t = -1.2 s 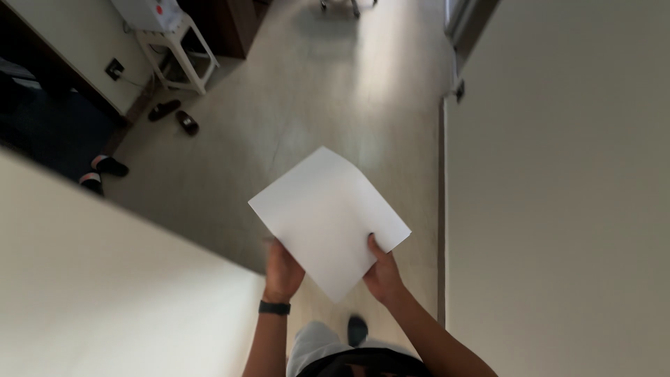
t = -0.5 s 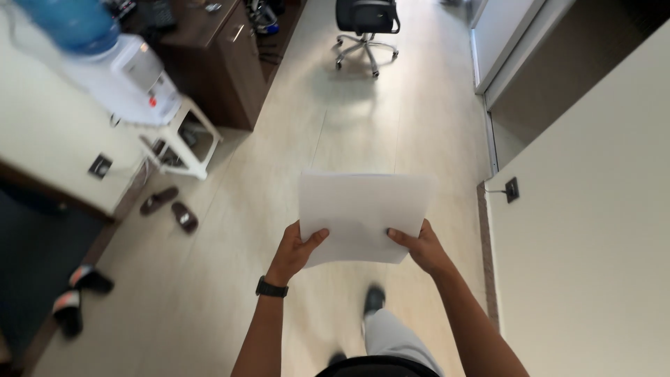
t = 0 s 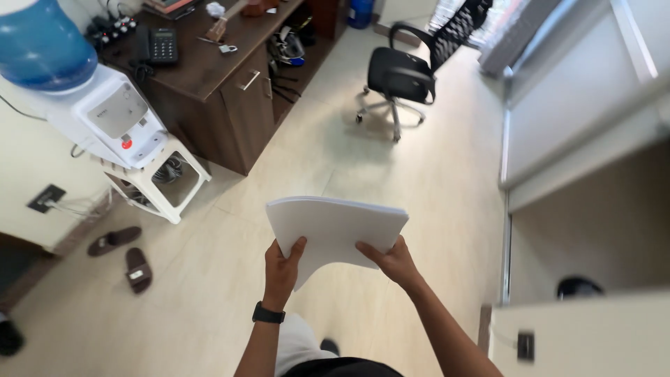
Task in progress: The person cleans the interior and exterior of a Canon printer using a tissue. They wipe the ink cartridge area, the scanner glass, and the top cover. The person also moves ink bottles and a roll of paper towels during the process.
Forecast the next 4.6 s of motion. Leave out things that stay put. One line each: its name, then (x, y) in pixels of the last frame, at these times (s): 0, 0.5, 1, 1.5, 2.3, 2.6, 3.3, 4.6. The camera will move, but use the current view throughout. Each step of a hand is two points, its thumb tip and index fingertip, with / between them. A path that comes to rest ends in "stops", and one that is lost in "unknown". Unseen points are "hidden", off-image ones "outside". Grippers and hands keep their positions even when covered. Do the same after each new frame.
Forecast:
stack of white paper: (335, 230) (342, 81) (333, 10) outside outside outside outside outside
left hand: (301, 240)/(305, 238) (317, 79)/(315, 80) (319, 12)/(320, 15) outside outside outside outside outside
right hand: (360, 243)/(359, 230) (348, 90)/(349, 90) (341, 11)/(340, 14) outside outside outside outside outside

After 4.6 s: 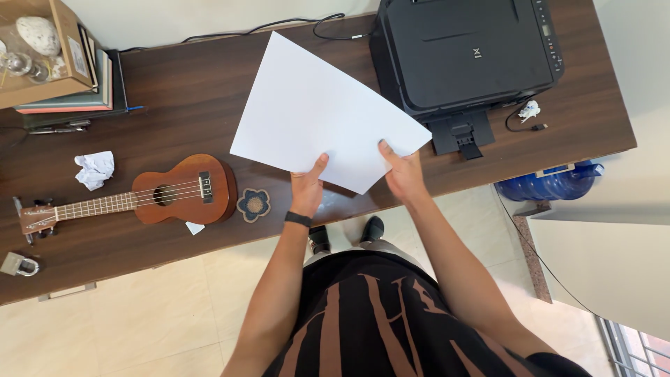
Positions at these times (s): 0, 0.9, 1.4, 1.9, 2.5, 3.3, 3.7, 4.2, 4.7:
stack of white paper: (319, 117) (347, 159) (347, 165) (333, 175) (340, 162) (346, 167) (333, 158) (355, 119) (348, 144)
left hand: (324, 159)/(314, 144) (308, 171)/(304, 166) (302, 151)/(290, 131) (295, 164)/(279, 150) (289, 168)/(289, 157) (307, 178)/(302, 172) (294, 170)/(292, 162) (282, 176)/(280, 153) (313, 152)/(306, 141)
right hand: (382, 144)/(384, 129) (381, 165)/(381, 157) (385, 172)/(381, 164) (366, 175)/(371, 171) (383, 170)/(382, 158) (379, 171)/(377, 163) (387, 161)/(389, 152) (390, 140)/(388, 128) (367, 158)/(368, 145)

